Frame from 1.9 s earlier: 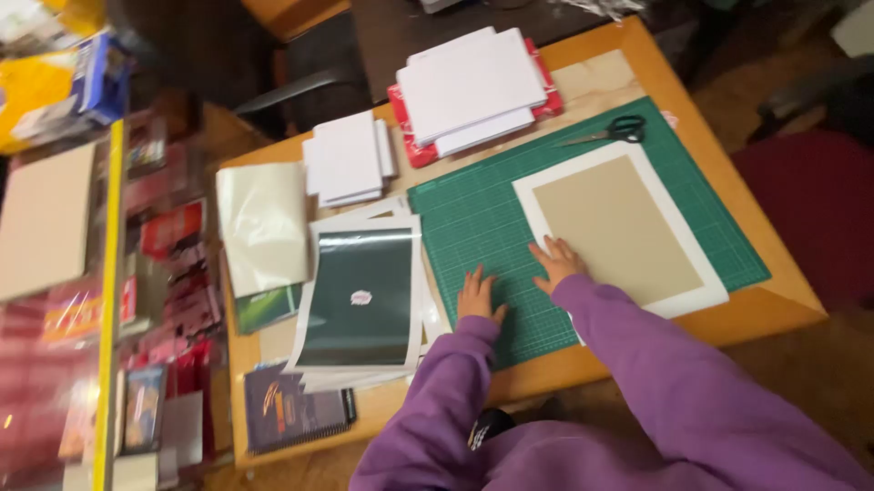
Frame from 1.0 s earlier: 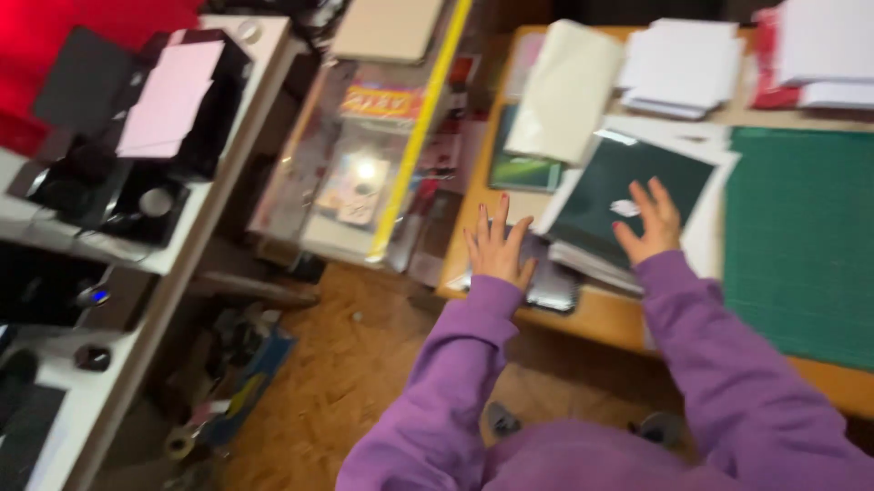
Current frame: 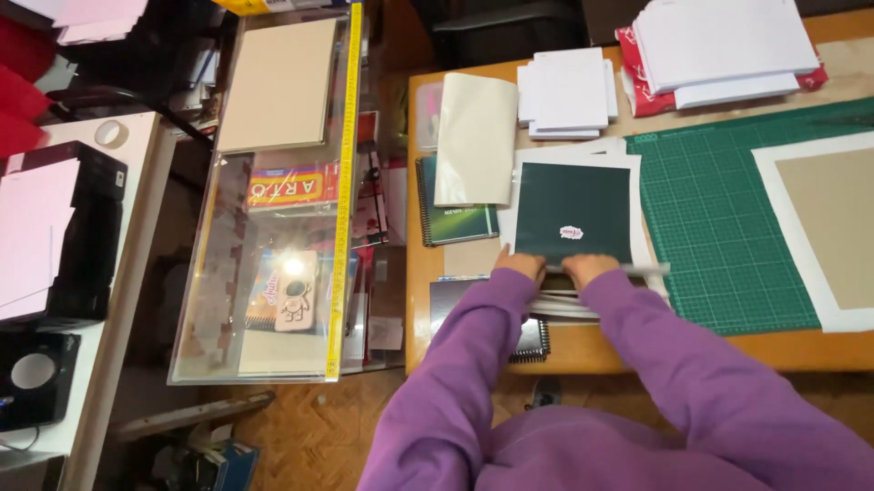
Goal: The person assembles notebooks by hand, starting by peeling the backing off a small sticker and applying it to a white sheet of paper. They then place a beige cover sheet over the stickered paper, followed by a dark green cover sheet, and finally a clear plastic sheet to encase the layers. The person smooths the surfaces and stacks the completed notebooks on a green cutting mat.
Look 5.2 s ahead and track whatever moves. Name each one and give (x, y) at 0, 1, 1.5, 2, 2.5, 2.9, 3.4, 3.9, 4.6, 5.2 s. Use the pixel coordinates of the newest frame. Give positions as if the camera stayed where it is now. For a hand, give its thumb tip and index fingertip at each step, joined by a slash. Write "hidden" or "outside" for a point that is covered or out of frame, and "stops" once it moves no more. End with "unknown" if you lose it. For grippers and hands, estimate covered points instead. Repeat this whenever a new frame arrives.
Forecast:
dark green adhesive cover sheet with white backing: (574, 218) (559, 123) (263, 155) (295, 265) (291, 270) (317, 271) (315, 273) (297, 277) (304, 277) (308, 277)
left hand: (546, 270)/(540, 270) (438, 136)/(437, 139) (34, 68)/(13, 71) (223, 177)/(224, 158) (305, 238)/(302, 203) (326, 232)/(318, 199) (324, 219)/(319, 205) (293, 200)/(306, 199) (312, 198)/(324, 200) (317, 200)/(328, 202)
right hand: (571, 273)/(566, 272) (622, 188)/(621, 173) (390, 235)/(387, 220) (349, 304)/(357, 305) (328, 287)/(361, 300) (354, 186)/(351, 161) (346, 191)/(350, 159) (302, 190)/(304, 186) (293, 203)/(286, 197) (295, 206)/(288, 199)

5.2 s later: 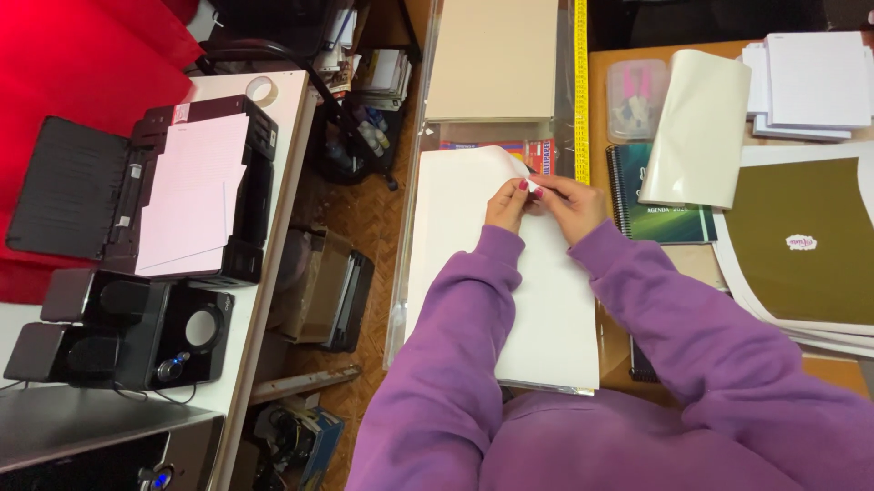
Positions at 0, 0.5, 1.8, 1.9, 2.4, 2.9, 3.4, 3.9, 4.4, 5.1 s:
right hand: (538, 189)/(532, 180) (534, 189)/(529, 181) (531, 190)/(526, 180) (531, 190)/(526, 180) (530, 192)/(524, 180) (531, 192)/(527, 180) (537, 184)/(536, 191) stops

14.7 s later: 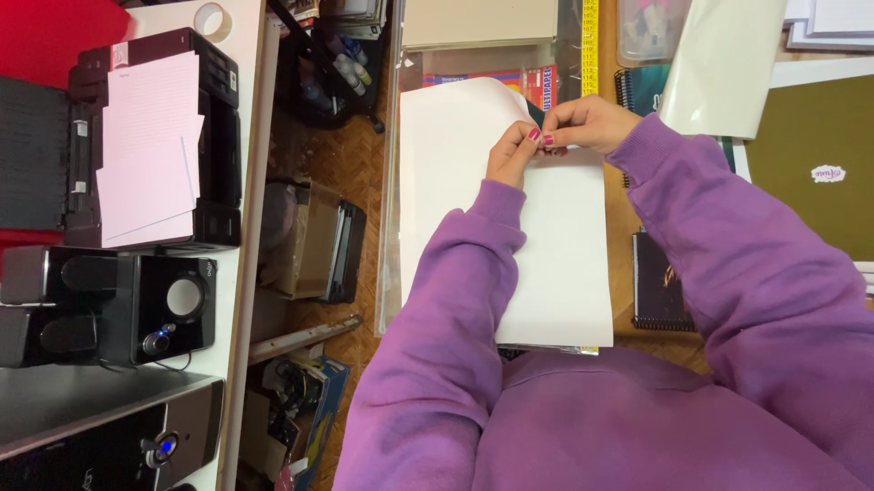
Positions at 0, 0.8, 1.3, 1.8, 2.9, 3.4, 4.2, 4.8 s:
left hand: (537, 131)/(546, 139) (537, 134)/(544, 144) (537, 134)/(543, 144) (536, 133)/(544, 145) (549, 150)/(543, 172) (470, 128)/(499, 129) (447, 129)/(484, 141) (434, 124)/(453, 121)
right hand: (542, 141)/(544, 146) (543, 145)/(548, 149) (544, 145)/(549, 146) (541, 147)/(547, 147) (551, 95)/(549, 82) (500, 95)/(499, 96) (476, 94)/(465, 69) (445, 132)/(445, 132)

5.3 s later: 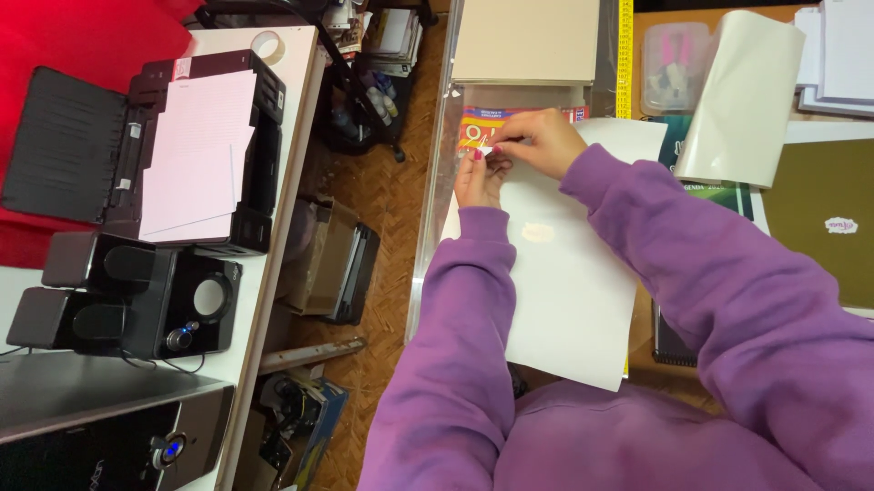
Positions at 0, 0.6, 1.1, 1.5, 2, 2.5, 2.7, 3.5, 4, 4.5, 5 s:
left hand: (477, 154)/(487, 151) (463, 154)/(474, 152) (465, 151)/(476, 155) (464, 153)/(477, 156) (464, 152)/(477, 155) (465, 153)/(478, 156) (466, 153)/(477, 158) (466, 152)/(477, 160) (467, 152)/(477, 161) (474, 153)/(480, 161) (501, 160)/(495, 161)
right hand: (496, 147)/(492, 146) (483, 158)/(480, 155) (485, 158)/(482, 154) (485, 158)/(482, 155) (484, 159)/(481, 157) (485, 160)/(482, 155) (485, 159)/(482, 156) (484, 160)/(482, 155) (485, 160)/(483, 155) (511, 149)/(503, 116) (655, 147)/(678, 105)

